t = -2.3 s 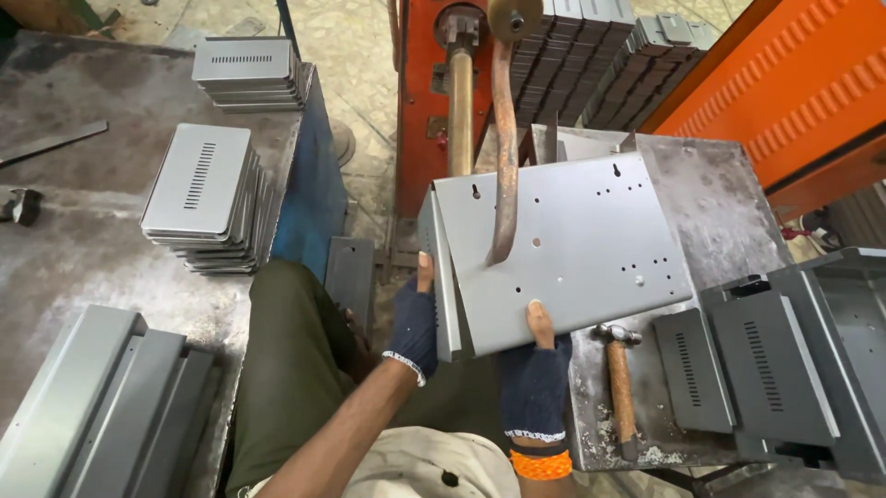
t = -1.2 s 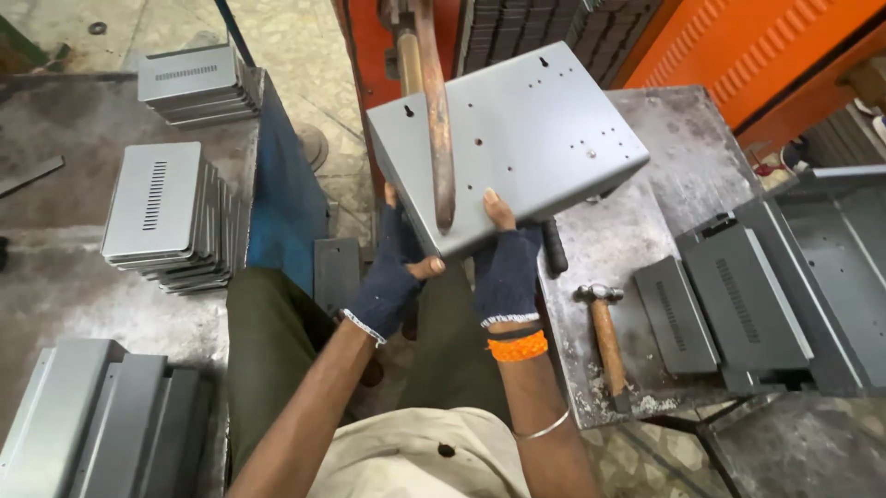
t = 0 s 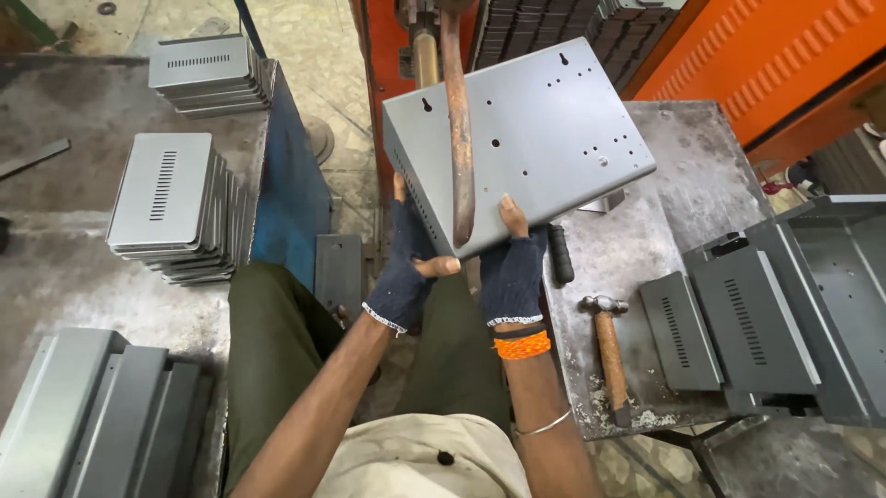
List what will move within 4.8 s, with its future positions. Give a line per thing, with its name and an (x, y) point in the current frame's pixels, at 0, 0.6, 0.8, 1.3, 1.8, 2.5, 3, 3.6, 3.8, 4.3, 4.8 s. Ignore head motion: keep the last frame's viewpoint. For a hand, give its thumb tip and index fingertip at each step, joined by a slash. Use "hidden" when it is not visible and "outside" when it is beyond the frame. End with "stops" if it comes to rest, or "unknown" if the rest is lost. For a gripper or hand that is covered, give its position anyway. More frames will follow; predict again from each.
grey sheet-metal enclosure with vented ends: (515, 148) (518, 155) (507, 185) (530, 189) (530, 163) (540, 157) (541, 169) (499, 165) (489, 156) (443, 150) (464, 147)
left hand: (466, 268)/(395, 167) (423, 225)/(386, 177) (379, 201)/(366, 160) (428, 232)/(452, 205) (426, 223)/(450, 204) (454, 244)/(460, 202) (479, 261)/(461, 211) (422, 252)/(403, 202) (404, 252)/(390, 208) (351, 230)/(346, 201) (359, 214)/(363, 200)
right hand: (505, 214)/(492, 200) (525, 211)/(523, 196) (542, 233)/(543, 216) (595, 223)/(579, 217) (589, 212)/(571, 209) (606, 200)/(589, 196) (613, 206)/(593, 200) (566, 214)/(560, 201) (551, 208)/(541, 203) (506, 204)/(492, 192) (516, 206)/(500, 200)

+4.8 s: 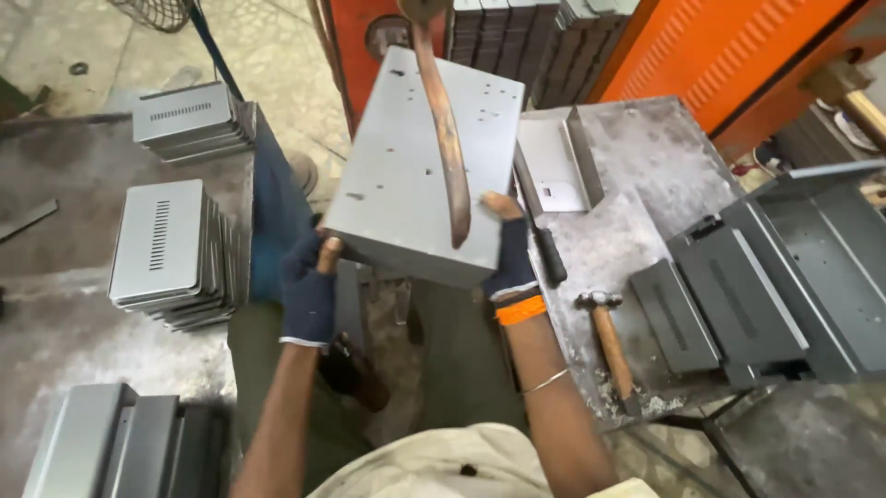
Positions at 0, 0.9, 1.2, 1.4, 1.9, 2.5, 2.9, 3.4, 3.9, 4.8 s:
grey sheet-metal enclosure with vented ends: (426, 166) (487, 249) (515, 212) (520, 212) (519, 212) (516, 203) (515, 216) (522, 220) (519, 233) (370, 286)
left hand: (335, 241)/(338, 228) (439, 240)/(411, 197) (438, 260)/(411, 201) (438, 264)/(413, 205) (436, 267)/(414, 208) (428, 241)/(406, 189) (429, 250)/(408, 196) (373, 227)/(419, 194) (375, 243)/(423, 216) (418, 263)/(389, 305)
right hand: (484, 214)/(468, 211) (463, 193)/(477, 209) (468, 207)/(485, 214) (466, 207)/(480, 213) (466, 215)/(480, 215) (474, 198)/(479, 200) (475, 214)/(484, 214) (459, 208)/(483, 219) (464, 226)/(483, 230) (522, 276)/(514, 237)

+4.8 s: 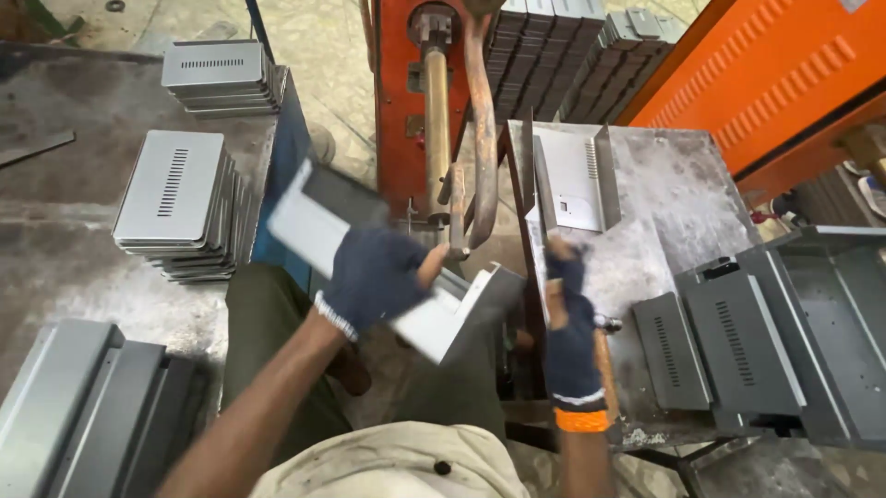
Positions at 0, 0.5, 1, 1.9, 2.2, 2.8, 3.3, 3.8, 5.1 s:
grey sheet-metal enclosure with vented ends: (395, 263) (372, 192) (370, 185) (376, 192) (387, 176) (396, 178) (392, 293) (497, 372) (879, 320)
left hand: (446, 249)/(409, 285) (442, 209)/(427, 207) (449, 205)/(430, 205) (446, 203)/(434, 207) (461, 191)/(443, 191) (470, 200)/(453, 193) (415, 248)/(389, 285) (484, 322)/(464, 368) (587, 313)/(587, 313)
right hand: (548, 279)/(546, 240) (462, 272)/(488, 211) (474, 270)/(498, 205) (508, 251)/(489, 202) (535, 207)/(492, 192) (558, 226)/(512, 216) (471, 294)/(490, 257) (584, 305)/(582, 343) (807, 294)/(848, 321)

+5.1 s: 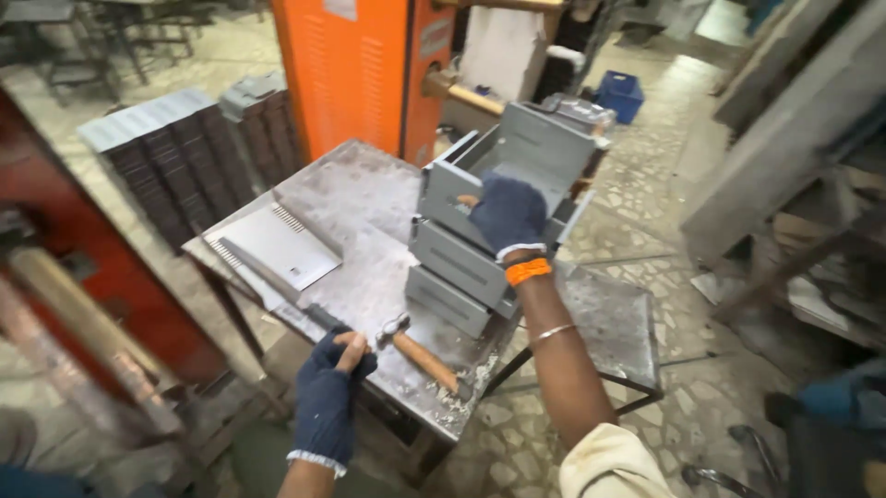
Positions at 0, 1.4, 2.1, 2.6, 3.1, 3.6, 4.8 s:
grey sheet-metal enclosure with vented ends: (509, 180) (531, 167) (396, 268) stops
left hand: (359, 344)/(361, 343) (366, 372)/(371, 365) (366, 385)/(369, 382) (272, 432)/(275, 429) outside outside outside
right hand: (464, 201)/(493, 197) (479, 200)/(502, 157) (428, 227)/(439, 178) (316, 318)/(308, 269) outside outside outside/(44, 485)

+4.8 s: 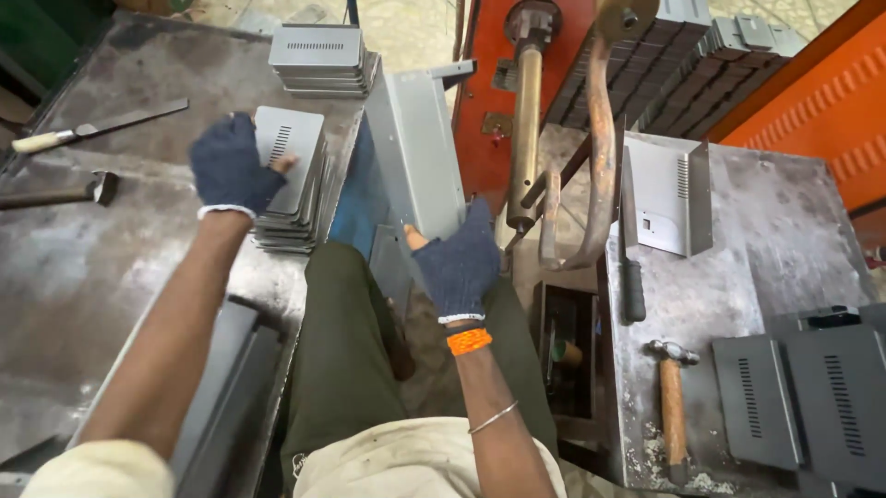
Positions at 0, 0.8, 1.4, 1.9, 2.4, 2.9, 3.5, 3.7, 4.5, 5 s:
grey folded sheet-metal chassis with holes: (422, 159) (428, 177) (571, 102) (863, 219) (644, 284) (636, 275) (638, 269) (634, 267) (663, 231) (651, 196)
small grey vented metal panel: (281, 155) (220, 139) (289, 255) (411, 272) (432, 258) (486, 292) (502, 273) (500, 264) (527, 228) (522, 203)
left hand: (298, 157)/(246, 121) (209, 173)/(206, 157) (254, 244)/(304, 202) (388, 254)/(446, 244) (433, 245)/(500, 237) (467, 279)/(488, 306) (492, 257)/(512, 299) (507, 262)/(506, 266) (563, 327)/(512, 216) (559, 293)/(509, 194)
right hand: (405, 230)/(461, 206) (406, 239)/(464, 215) (511, 255)/(552, 233) (861, 310)/(853, 279) (619, 342)/(600, 315) (592, 345)/(574, 325) (596, 341)/(583, 319) (591, 336)/(585, 313) (625, 290)/(618, 275) (610, 255)/(619, 243)

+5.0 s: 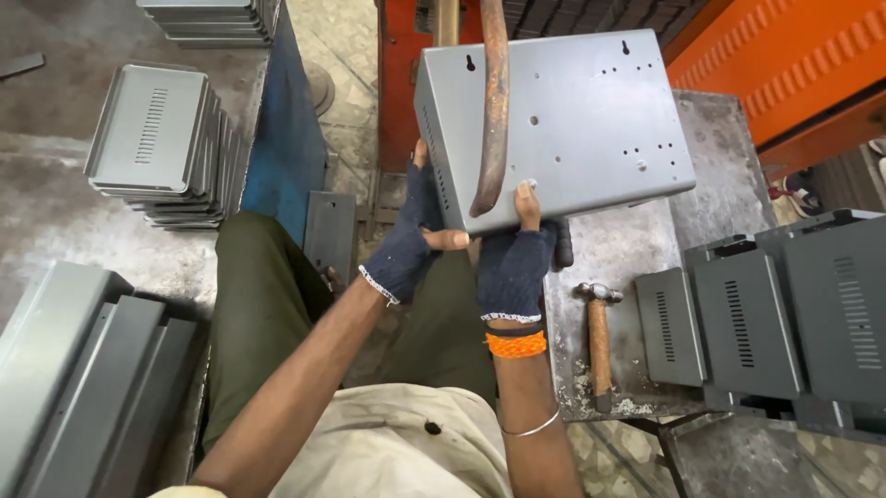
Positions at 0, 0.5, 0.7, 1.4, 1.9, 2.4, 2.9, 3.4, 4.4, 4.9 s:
grey folded sheet-metal chassis with holes: (556, 129) (562, 148) (570, 141) (563, 153) (555, 153) (530, 158) (540, 150) (558, 149) (560, 137) (566, 126)
small grey vented metal panel: (435, 145) (438, 163) (445, 168) hidden hidden (428, 224) (497, 259) (519, 260) (516, 254) (545, 247)
left hand: (472, 235)/(419, 134) (469, 257)/(415, 155) (475, 253)/(431, 157) (449, 344)/(444, 311) (477, 373)/(500, 353) (389, 243)/(381, 205) (419, 198)/(451, 162) (448, 198)/(468, 177) (441, 190)/(462, 180) (508, 227)/(484, 160)
right hand: (519, 192)/(529, 180) (519, 217)/(518, 197) (549, 212)/(552, 197) (514, 248)/(534, 228) (519, 245)/(527, 232) (532, 248)/(531, 220) (600, 213)/(585, 203) (595, 213)/(586, 205) (589, 221)/(594, 202) (632, 188)/(616, 180)

